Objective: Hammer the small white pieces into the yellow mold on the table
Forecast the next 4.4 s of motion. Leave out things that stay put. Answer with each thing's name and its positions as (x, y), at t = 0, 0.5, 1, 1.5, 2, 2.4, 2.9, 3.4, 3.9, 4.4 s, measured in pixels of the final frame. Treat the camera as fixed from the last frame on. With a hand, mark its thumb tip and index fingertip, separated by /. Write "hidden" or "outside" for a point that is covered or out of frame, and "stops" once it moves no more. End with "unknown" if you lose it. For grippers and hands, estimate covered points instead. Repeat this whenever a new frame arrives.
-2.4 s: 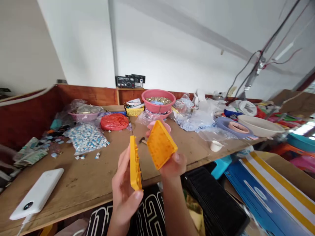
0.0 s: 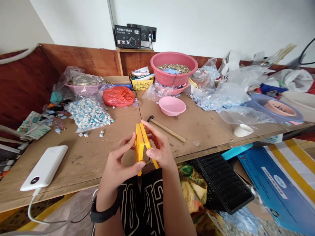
yellow mold plate with square holes: (139, 146) (140, 150) (140, 139) (130, 147) (136, 139) (140, 141) (139, 141) (138, 141) (141, 142) (143, 143)
yellow mold backing plate: (148, 144) (145, 149) (143, 146) (132, 154) hidden hidden hidden hidden hidden hidden
small hammer with wooden handle: (166, 130) (166, 130) (166, 130) (166, 130) (161, 127) (165, 130) (171, 132) (165, 151) (166, 152) (169, 157)
left hand: (143, 162)/(140, 139) (145, 157)/(146, 147) (136, 147)/(135, 149) (110, 154)/(120, 161) (143, 145)/(139, 141) (146, 146)/(148, 144) (141, 145)/(143, 139) (137, 145)/(140, 139) (137, 145)/(134, 141) (135, 147)/(140, 140)
right hand: (143, 152)/(141, 123) (137, 150)/(143, 126) (163, 129)/(153, 140) (154, 139)/(143, 150) (165, 128)/(168, 125) (172, 141)/(174, 146) (174, 149)/(177, 154) (176, 164)/(180, 169) (174, 168)/(178, 174) (177, 172)/(181, 178)

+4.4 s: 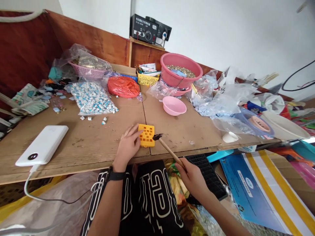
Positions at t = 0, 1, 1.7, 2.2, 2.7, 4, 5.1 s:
yellow mold plate with square holes: (146, 135) (141, 137) (142, 138) (134, 132) (135, 133) (140, 132) (140, 132)
small hammer with wooden handle: (169, 150) (177, 150) (166, 155) (167, 129) hidden (169, 129) (165, 127)
small white and blue piece: hidden hidden hidden hidden hidden (95, 127) (134, 126)
left hand: (137, 138)/(143, 132) (135, 138)/(140, 133) (132, 140)/(136, 131) (138, 141)/(126, 121) (142, 138)/(134, 128) (100, 127)/(99, 127) (134, 126)/(132, 132)
right hand: (176, 164)/(178, 170) (176, 168)/(177, 174) (170, 171)/(172, 177) (167, 144)/(165, 147) unknown

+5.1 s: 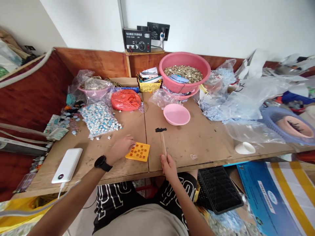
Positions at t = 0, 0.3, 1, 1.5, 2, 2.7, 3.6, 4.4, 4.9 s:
small hammer with wooden handle: (163, 144) (160, 151) (156, 149) (164, 148) (166, 151) (156, 156) (161, 151) (164, 150) (163, 153)
small white and blue piece: hidden hidden (99, 140) (111, 140) (137, 145) (137, 150) stops
small white and blue piece: hidden hidden hidden hidden hidden hidden (93, 139) (143, 148) (141, 150)
left hand: (134, 144)/(133, 149) (134, 145)/(134, 148) (104, 143)/(106, 141) (113, 140)/(114, 140) (137, 147)/(141, 148) (138, 145)/(140, 138) (98, 137)/(98, 138) (145, 147)/(146, 148) (143, 149)/(141, 154)
right hand: (162, 155)/(161, 160) (163, 162)/(163, 164) (157, 163)/(158, 168) (161, 158)/(162, 162) (162, 163)/(161, 162) (159, 168)/(158, 168) (160, 161)/(161, 164) (162, 160)/(163, 164) unknown

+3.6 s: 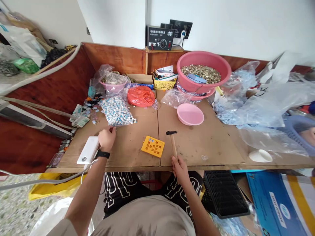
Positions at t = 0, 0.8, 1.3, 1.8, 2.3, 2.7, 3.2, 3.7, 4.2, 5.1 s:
yellow mold plate with square holes: (153, 146) (153, 146) (153, 146) (156, 149) (153, 150) (153, 150) (153, 150) (153, 150) (152, 146) (149, 138)
small hammer with wooden handle: (174, 147) (176, 147) (176, 149) (175, 151) (171, 155) (173, 157) (181, 158) (173, 161) (165, 178) (172, 161)
small white and blue piece: (113, 128) (158, 141) (157, 143) stops
small white and blue piece: hidden (109, 130) (109, 130) (109, 130) (109, 130) (108, 130) (114, 141) (133, 144) (147, 142) (145, 135)
left hand: (115, 128)/(114, 129) (158, 141)/(159, 143) (156, 143)/(153, 147) (157, 144)/(158, 142) (118, 136)/(119, 137) (108, 132)/(107, 130) (112, 142)/(116, 141) (132, 145)/(132, 142) (146, 144)/(148, 143) (145, 135)/(147, 135)

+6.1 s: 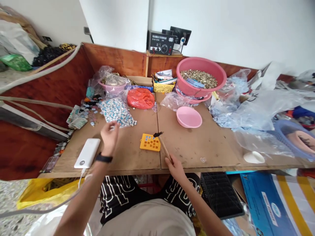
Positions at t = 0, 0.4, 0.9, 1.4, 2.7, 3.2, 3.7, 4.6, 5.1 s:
small hammer with wooden handle: (164, 147) (166, 145) (169, 145) stops
clear bag of white and blue pieces: (117, 112) (120, 107) (124, 102) (125, 99) (116, 98) (109, 108) (101, 118) (104, 117) (104, 117)

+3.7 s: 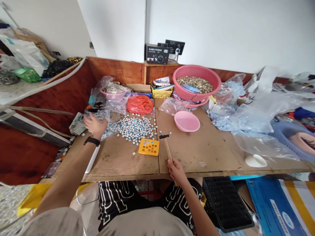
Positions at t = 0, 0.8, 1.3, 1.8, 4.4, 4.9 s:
left hand: (108, 118)/(99, 112) (119, 139)/(122, 138) (142, 144)/(144, 144) (144, 146)/(145, 147) (145, 148)/(144, 148) (144, 152)/(144, 153)

